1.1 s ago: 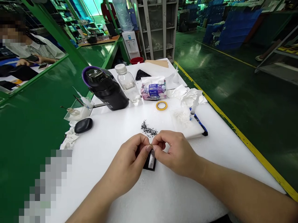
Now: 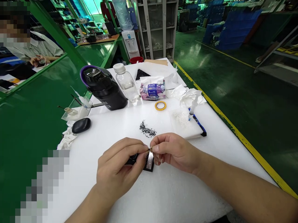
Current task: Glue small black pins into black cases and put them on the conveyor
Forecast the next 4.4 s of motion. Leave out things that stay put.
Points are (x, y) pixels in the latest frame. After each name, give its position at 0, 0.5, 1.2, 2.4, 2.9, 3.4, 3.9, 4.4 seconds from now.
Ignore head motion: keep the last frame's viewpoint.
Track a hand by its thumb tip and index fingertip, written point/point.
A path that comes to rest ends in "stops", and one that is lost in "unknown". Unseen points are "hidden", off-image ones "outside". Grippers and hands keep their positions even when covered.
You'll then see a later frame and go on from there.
black case with silver label: (142, 160) (134, 157) (136, 158) (130, 169) (131, 168) (129, 159) (128, 160) (130, 162)
small black pin: (150, 149) (118, 142) (134, 156) hidden hidden hidden hidden hidden
left hand: (142, 152)/(147, 152) (119, 148)/(120, 146) (129, 161)/(133, 162) (135, 168)/(128, 151) (132, 166)/(126, 151) (127, 157)/(123, 144) (126, 154)/(123, 141) (127, 155)/(126, 144)
right hand: (151, 151)/(153, 152) (147, 176)/(141, 153) (146, 173)/(137, 159) unknown

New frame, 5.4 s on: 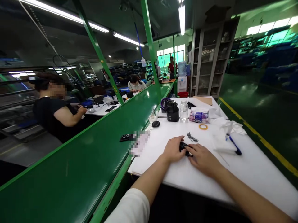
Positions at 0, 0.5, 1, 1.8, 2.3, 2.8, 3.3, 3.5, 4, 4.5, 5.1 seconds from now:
black case with silver label: (185, 149) (183, 147) (183, 145) (61, 178) (67, 173) hidden hidden hidden hidden hidden hidden
black case with silver label: (128, 138) (128, 138) (128, 138) (128, 138) (121, 145) (114, 134) (201, 129) (206, 138) (208, 138) (210, 140) (211, 139)
clear glue syringe: (229, 132) hidden hidden hidden (222, 128) (228, 121) (240, 123) (247, 121) (248, 120) (241, 123) (238, 123)
left hand: (185, 151)/(185, 137) (183, 154)/(183, 137) (183, 152)/(183, 136) (66, 178)/(49, 177) (125, 145)/(121, 136) (118, 130)/(120, 131) (205, 130)/(200, 113) (207, 140)/(209, 123) (208, 141)/(209, 122) (214, 144)/(213, 124) (213, 143)/(211, 125)
right hand: (191, 156)/(185, 148) (192, 163)/(185, 151) (194, 158)/(186, 148) unknown

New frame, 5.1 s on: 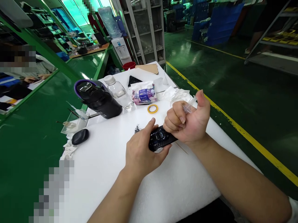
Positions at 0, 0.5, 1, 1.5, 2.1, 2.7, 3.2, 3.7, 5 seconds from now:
black case with silver label: (162, 138) (161, 138) (161, 138) (161, 137) (158, 157) (143, 167) (135, 164) stops
clear glue syringe: (189, 107) (187, 109) (187, 108) (187, 109) (174, 105) (173, 108) stops
left hand: (166, 144)/(155, 120) (166, 143)/(155, 120) (166, 143)/(156, 120) (166, 143)/(156, 121) (154, 167)/(155, 139) (129, 139)/(133, 138) (129, 136)/(132, 139) (130, 144)/(132, 146) (126, 143)/(128, 141)
right hand: (202, 85)/(188, 122) (198, 86)/(186, 120) (197, 87)/(188, 120) (203, 85)/(185, 122) (174, 94)/(172, 101) (147, 157)/(144, 142) (152, 169)/(137, 153) (137, 142)/(138, 145) (138, 139)/(141, 142)

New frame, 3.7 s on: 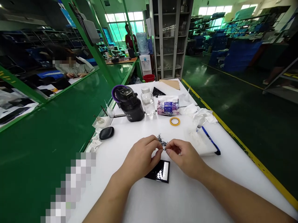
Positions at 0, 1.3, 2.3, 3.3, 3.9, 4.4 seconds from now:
black case with silver label: (157, 171) (157, 171) (145, 171) (143, 171) stops
small black pin: (164, 149) (167, 146) (143, 169) hidden hidden hidden
left hand: (160, 150)/(161, 152) (162, 147)/(165, 146) (139, 175)/(144, 174) (141, 168)/(139, 161) (141, 167)/(136, 151) (140, 168)/(137, 155)
right hand: (167, 149)/(166, 152) (171, 146)/(173, 150) (155, 185)/(149, 171) (155, 184)/(146, 173) (156, 186)/(147, 174) (157, 183)/(146, 172)

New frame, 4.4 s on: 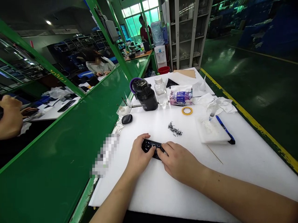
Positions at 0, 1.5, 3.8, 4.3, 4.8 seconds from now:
black case with silver label: (154, 149) (154, 149) outside hidden hidden
black case with silver label: hidden hidden (101, 129) (78, 159) (69, 169)
clear glue syringe: (213, 113) (213, 113) hidden (221, 105) (204, 109)
left hand: (152, 147)/(150, 136) (152, 145)/(151, 136) (102, 129)/(100, 125) (82, 160)/(74, 151) (64, 175)/(60, 163)

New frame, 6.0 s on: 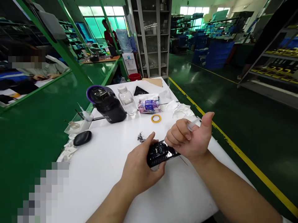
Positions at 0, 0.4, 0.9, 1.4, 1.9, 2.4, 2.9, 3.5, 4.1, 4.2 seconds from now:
black case with silver label: (162, 152) (160, 154) (160, 154) (161, 154) (161, 154) (145, 160) (136, 166) (138, 175) (130, 175) (130, 175)
clear glue syringe: (192, 126) (190, 129) (189, 131) (190, 130) (187, 131) (174, 118) (170, 120) stops
left hand: (160, 161)/(157, 134) (159, 162)/(157, 135) (160, 162)/(158, 136) (160, 161)/(158, 137) (159, 162)/(158, 137) (137, 167)/(146, 144) (133, 142)/(135, 139) (146, 147)/(146, 149) (137, 142)/(140, 140) (139, 143)/(143, 142)
right hand: (213, 109)/(192, 139) (201, 112)/(191, 141) (200, 112)/(191, 142) (199, 110)/(190, 142) (192, 117)/(186, 145) (174, 111)/(172, 117) (144, 170)/(140, 153) (159, 182)/(150, 167) (147, 143)/(146, 144) (148, 142)/(147, 142)

